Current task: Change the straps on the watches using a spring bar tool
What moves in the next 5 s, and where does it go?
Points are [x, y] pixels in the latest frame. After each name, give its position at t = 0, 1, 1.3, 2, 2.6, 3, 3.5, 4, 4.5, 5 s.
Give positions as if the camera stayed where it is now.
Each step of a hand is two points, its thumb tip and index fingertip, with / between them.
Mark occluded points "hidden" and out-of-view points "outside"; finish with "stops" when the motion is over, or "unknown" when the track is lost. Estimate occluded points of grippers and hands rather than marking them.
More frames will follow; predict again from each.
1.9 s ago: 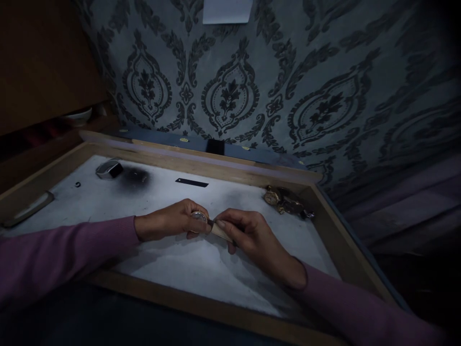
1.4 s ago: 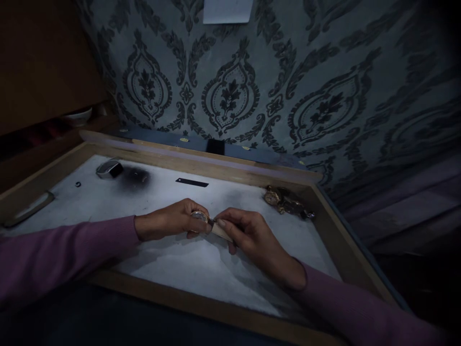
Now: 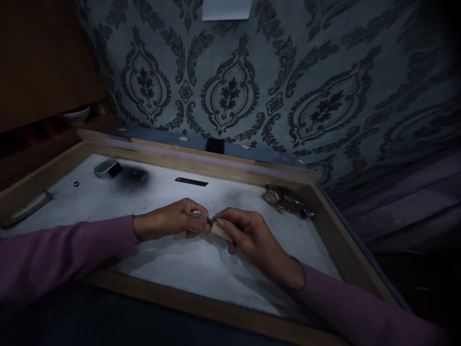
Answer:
left hand: [211, 230]/[201, 234] [215, 232]/[207, 237] [220, 228]/[208, 235] [221, 228]/[207, 234] [217, 231]/[207, 236] [213, 232]/[205, 238] [215, 231]/[207, 236] stops

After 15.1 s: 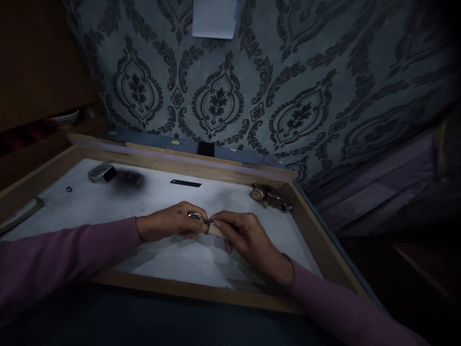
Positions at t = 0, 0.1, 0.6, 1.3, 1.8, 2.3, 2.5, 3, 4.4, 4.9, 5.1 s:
left hand: [213, 231]/[204, 231] [214, 231]/[204, 232] [218, 229]/[205, 233] [217, 227]/[205, 227] [214, 227]/[205, 226] [217, 227]/[206, 227] [216, 227]/[206, 227] [214, 230]/[206, 229] [212, 229]/[205, 227] [212, 224]/[205, 222] [211, 222]/[206, 220]
right hand: [213, 222]/[203, 228] [213, 222]/[203, 230] [214, 222]/[203, 232] [214, 222]/[206, 235] [214, 222]/[204, 231] [213, 223]/[205, 234] [213, 223]/[205, 237] [214, 224]/[206, 239] [213, 222]/[205, 232] [218, 215]/[209, 212] [213, 215]/[209, 219]

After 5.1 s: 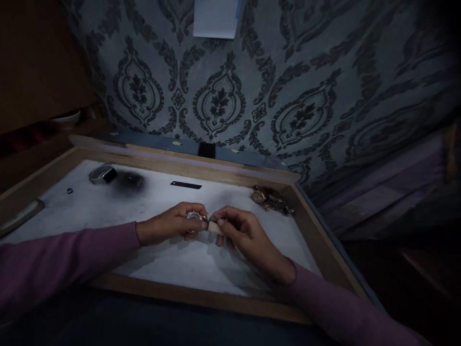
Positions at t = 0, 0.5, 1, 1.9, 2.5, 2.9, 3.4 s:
brown and beige leather watch strap: [217, 228] [220, 223] [222, 220] [222, 220] [220, 221] [220, 219] [224, 217]
left hand: [211, 226]/[205, 224] [213, 211]/[203, 224] [209, 225]/[206, 223] [209, 228]/[206, 227] [209, 228]/[202, 228] [207, 225]/[202, 225] [200, 226]/[201, 222]

